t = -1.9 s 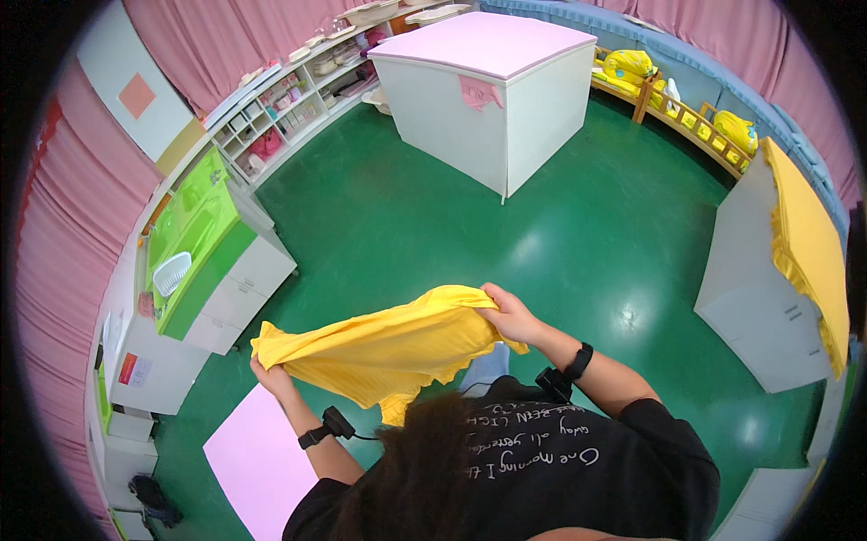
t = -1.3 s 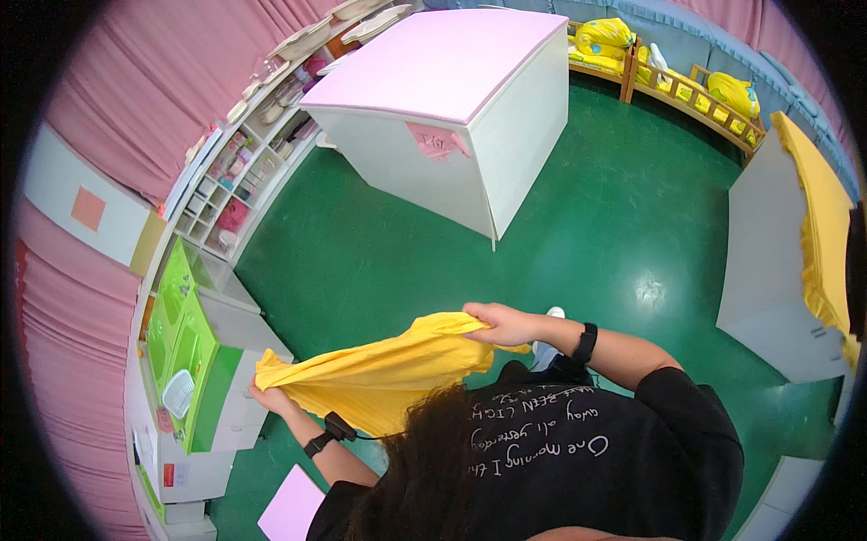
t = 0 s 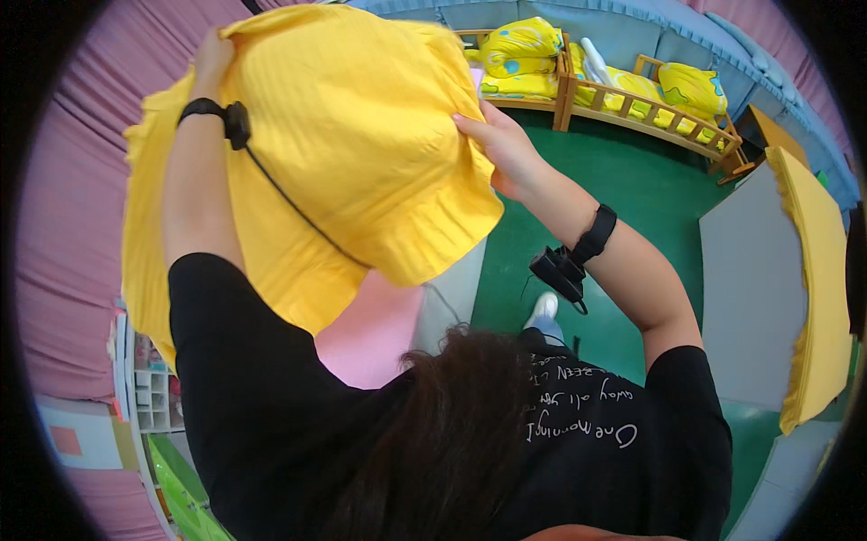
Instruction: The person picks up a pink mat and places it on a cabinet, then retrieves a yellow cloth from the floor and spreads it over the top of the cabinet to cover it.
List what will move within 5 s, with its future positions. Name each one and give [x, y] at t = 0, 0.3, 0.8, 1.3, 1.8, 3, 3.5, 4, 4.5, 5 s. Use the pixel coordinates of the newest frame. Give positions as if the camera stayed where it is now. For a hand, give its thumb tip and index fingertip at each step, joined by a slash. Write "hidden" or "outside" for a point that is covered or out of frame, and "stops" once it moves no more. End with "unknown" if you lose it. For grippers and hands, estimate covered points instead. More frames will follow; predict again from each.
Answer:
yellow ruffled cloth: [332, 149] [356, 179] [319, 166] [333, 68] [369, 116] [361, 195] [320, 231] [303, 225] [302, 202] [297, 226]
left hand: [227, 50]/[223, 43] [368, 161]/[360, 147] [359, 264]/[332, 268] [289, 228]/[281, 207] [355, 245]/[353, 249] [418, 258]/[417, 254] [438, 344]/[432, 339] [423, 371]/[417, 367] [313, 317]/[308, 324] [259, 332]/[256, 317]
right hand: [458, 121]/[447, 107] [449, 109]/[439, 106] [405, 67]/[401, 71] outside [429, 73]/[424, 80] [405, 127]/[388, 118] [362, 280]/[339, 295] [261, 99]/[264, 101] [358, 244]/[340, 243] [370, 288]/[359, 292]

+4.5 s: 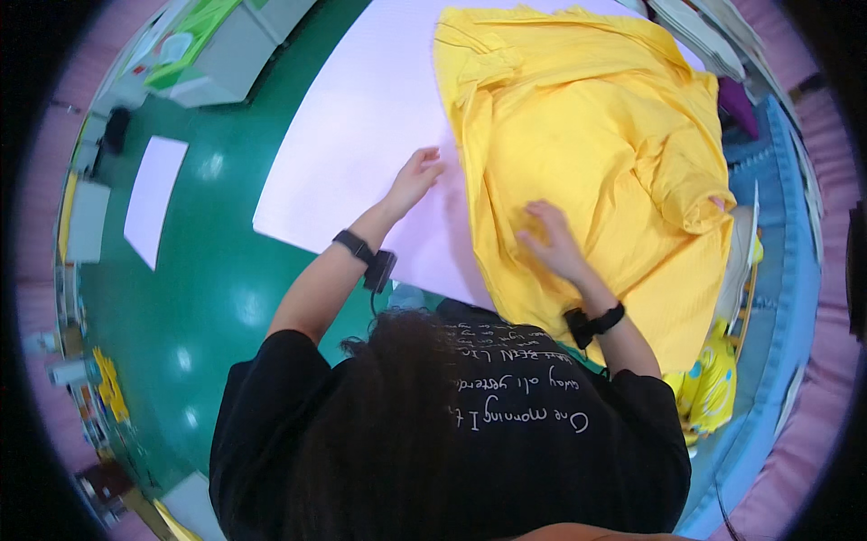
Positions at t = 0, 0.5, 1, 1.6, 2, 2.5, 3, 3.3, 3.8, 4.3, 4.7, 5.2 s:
yellow ruffled cloth: [589, 169] [557, 162] [496, 203] [414, 208] [398, 196] [360, 210] [359, 219] [381, 217] [450, 195] [440, 147] [501, 136] [439, 32]
left hand: [441, 164]/[437, 150] [427, 88]/[449, 81] [309, 112]/[335, 116] [263, 177]/[281, 173] [277, 203]/[298, 205] [276, 199]/[295, 201] [280, 201]/[299, 200] [289, 208]/[304, 209] [277, 180]/[283, 185] [278, 92]/[281, 95] [322, 41]/[325, 44] outside
right hand: [523, 236]/[530, 210] [463, 254]/[462, 237] [440, 298]/[438, 289] [445, 309]/[445, 301] [383, 277]/[401, 276] [318, 246]/[327, 243] [309, 252]/[312, 243] [321, 251]/[320, 250] [379, 295]/[384, 308] [363, 106]/[396, 113] [436, 100]/[449, 109] [356, 59]/[359, 55]

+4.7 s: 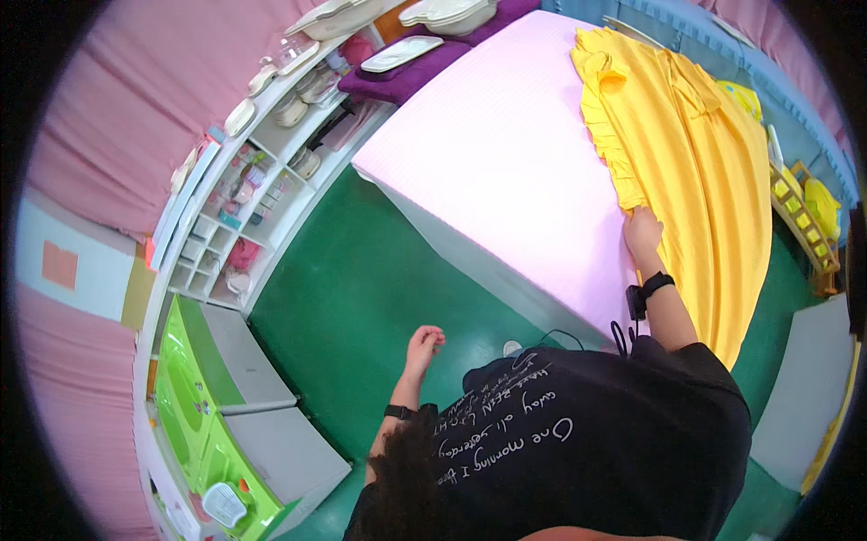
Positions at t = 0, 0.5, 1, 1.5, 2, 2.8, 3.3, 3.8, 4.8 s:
yellow ruffled cloth: [684, 176] [666, 208] [685, 221] [647, 198] [611, 206] [589, 217] [579, 221] [542, 233] [559, 226]
left hand: [434, 334]/[438, 333] [469, 175]/[473, 177] [586, 124]/[581, 113] [451, 123]/[466, 120] [392, 180]/[403, 168] [376, 143]/[391, 135] [374, 140]/[386, 148] [356, 148]/[369, 150] [366, 164]/[373, 166]
right hand: [627, 217]/[638, 210] [562, 277]/[557, 271] [544, 276]/[548, 271] [553, 285]/[577, 282] [546, 267]/[547, 259] [517, 294]/[523, 279] [487, 241]/[499, 244] [468, 267]/[482, 268] [485, 289]/[494, 291]

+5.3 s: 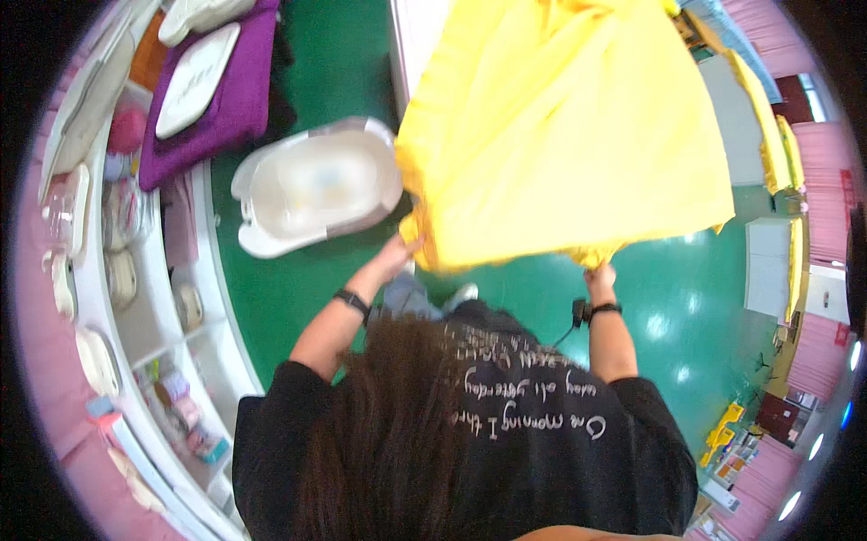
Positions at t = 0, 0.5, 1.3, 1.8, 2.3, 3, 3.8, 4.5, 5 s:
yellow ruffled cloth: [562, 135] [562, 99] [562, 99] [580, 105] [593, 140] [605, 167] [620, 180] [661, 157] [680, 141]
left hand: [424, 237]/[429, 229] [427, 181]/[431, 176] [637, 237]/[651, 221] [658, 232]/[656, 224] [652, 211]/[649, 204] [646, 230]/[645, 215] [595, 238]/[585, 233] [690, 213]/[693, 206] [711, 209]/[713, 195]
right hand: [604, 254]/[595, 259] [591, 317]/[586, 314] [631, 366]/[629, 364] [699, 243]/[692, 240] [705, 222]/[700, 215] [698, 224]/[693, 217] [710, 224]/[708, 221] [705, 212]/[697, 211] [680, 200]/[677, 202]

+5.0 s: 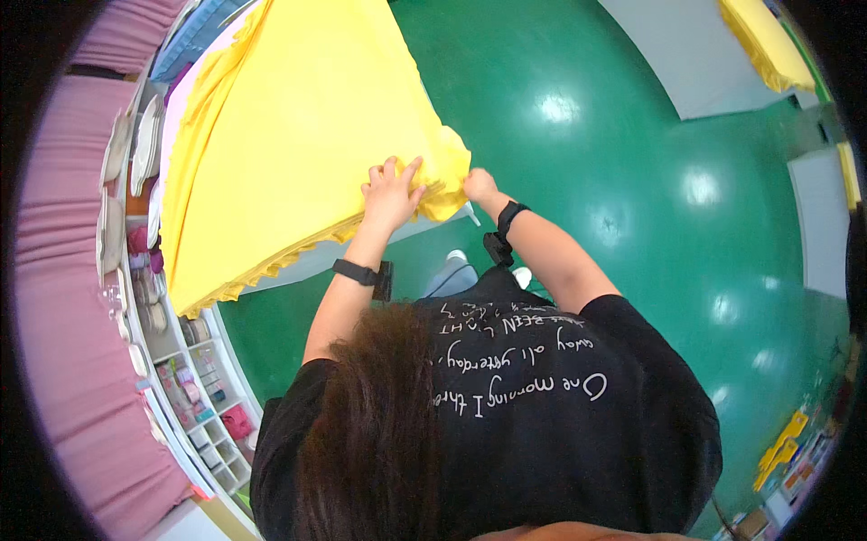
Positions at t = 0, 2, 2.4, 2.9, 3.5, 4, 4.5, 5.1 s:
yellow ruffled cloth: [305, 135] outside outside outside [239, 37] [225, 62] [152, 76] [156, 89]
left hand: [420, 189]/[417, 161] outside outside outside [222, 59]/[222, 68] [210, 88]/[213, 86] [148, 104]/[150, 102] [149, 112]/[148, 114]
right hand: [465, 178]/[468, 181] outside outside outside [214, 19]/[214, 20] [176, 71]/[177, 72] [156, 99]/[160, 100] [150, 121]/[153, 112]

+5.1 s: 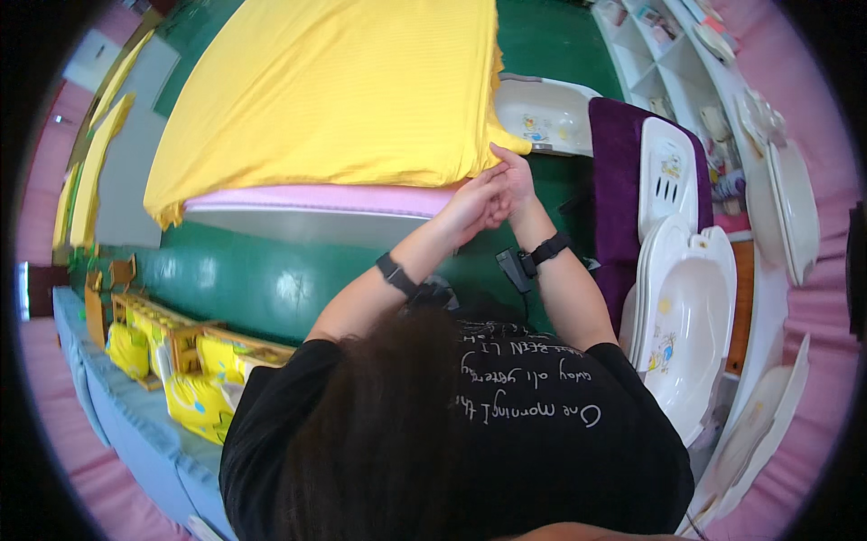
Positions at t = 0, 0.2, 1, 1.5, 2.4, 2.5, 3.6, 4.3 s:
yellow ruffled cloth: [345, 95] [347, 106] [307, 110] [348, 148] [334, 105] [330, 104] [328, 78] [328, 78]
left hand: [500, 177]/[510, 181] [429, 206]/[441, 208] [221, 207]/[227, 173] [332, 220]/[335, 210] [363, 231]/[364, 236] [366, 230]/[367, 235] [273, 343]/[275, 339] [247, 370]/[247, 366]
right hand: [496, 144]/[483, 169] [484, 158]/[463, 151] [500, 98]/[471, 88] [483, 207]/[479, 210] [484, 220]/[487, 226] [484, 221]/[489, 230] [303, 220]/[306, 217] [221, 223]/[223, 226]

